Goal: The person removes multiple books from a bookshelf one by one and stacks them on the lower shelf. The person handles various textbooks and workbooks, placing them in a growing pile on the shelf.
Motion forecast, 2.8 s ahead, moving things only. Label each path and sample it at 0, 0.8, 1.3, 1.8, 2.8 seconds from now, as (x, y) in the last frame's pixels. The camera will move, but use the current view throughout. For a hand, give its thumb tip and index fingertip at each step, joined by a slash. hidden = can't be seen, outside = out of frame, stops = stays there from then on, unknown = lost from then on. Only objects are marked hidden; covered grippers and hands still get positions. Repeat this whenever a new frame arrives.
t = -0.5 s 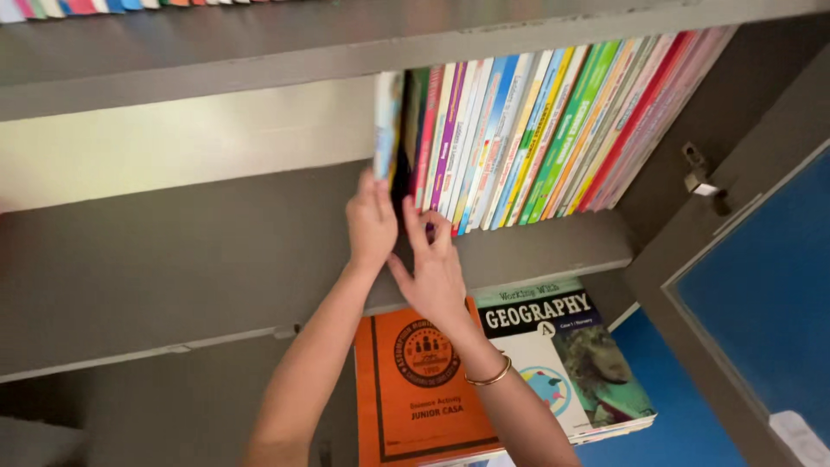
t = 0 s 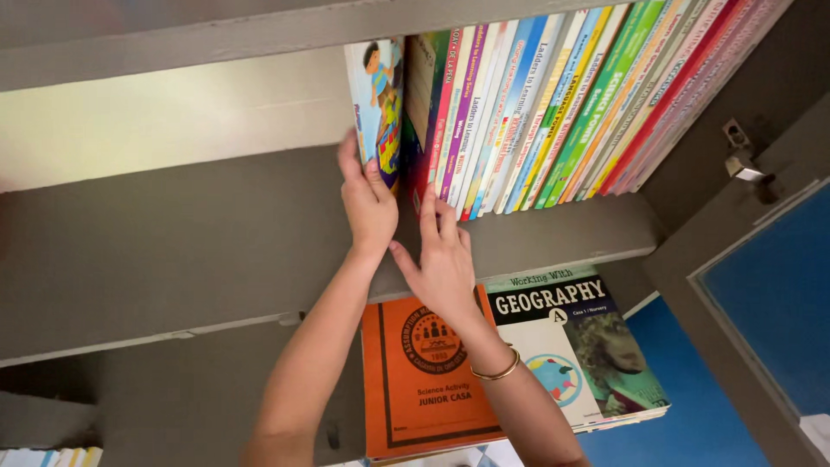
bunch of colorful books with Cultural Arts cover: (385, 110) (361, 120) (230, 408) (331, 433) (590, 359)
left hand: (370, 161)/(354, 131) (371, 204)/(354, 189) unknown
right hand: (392, 246)/(430, 186) (390, 240)/(405, 202) (356, 430)/(347, 389) (365, 418)/(363, 409) (654, 422)/(697, 436)

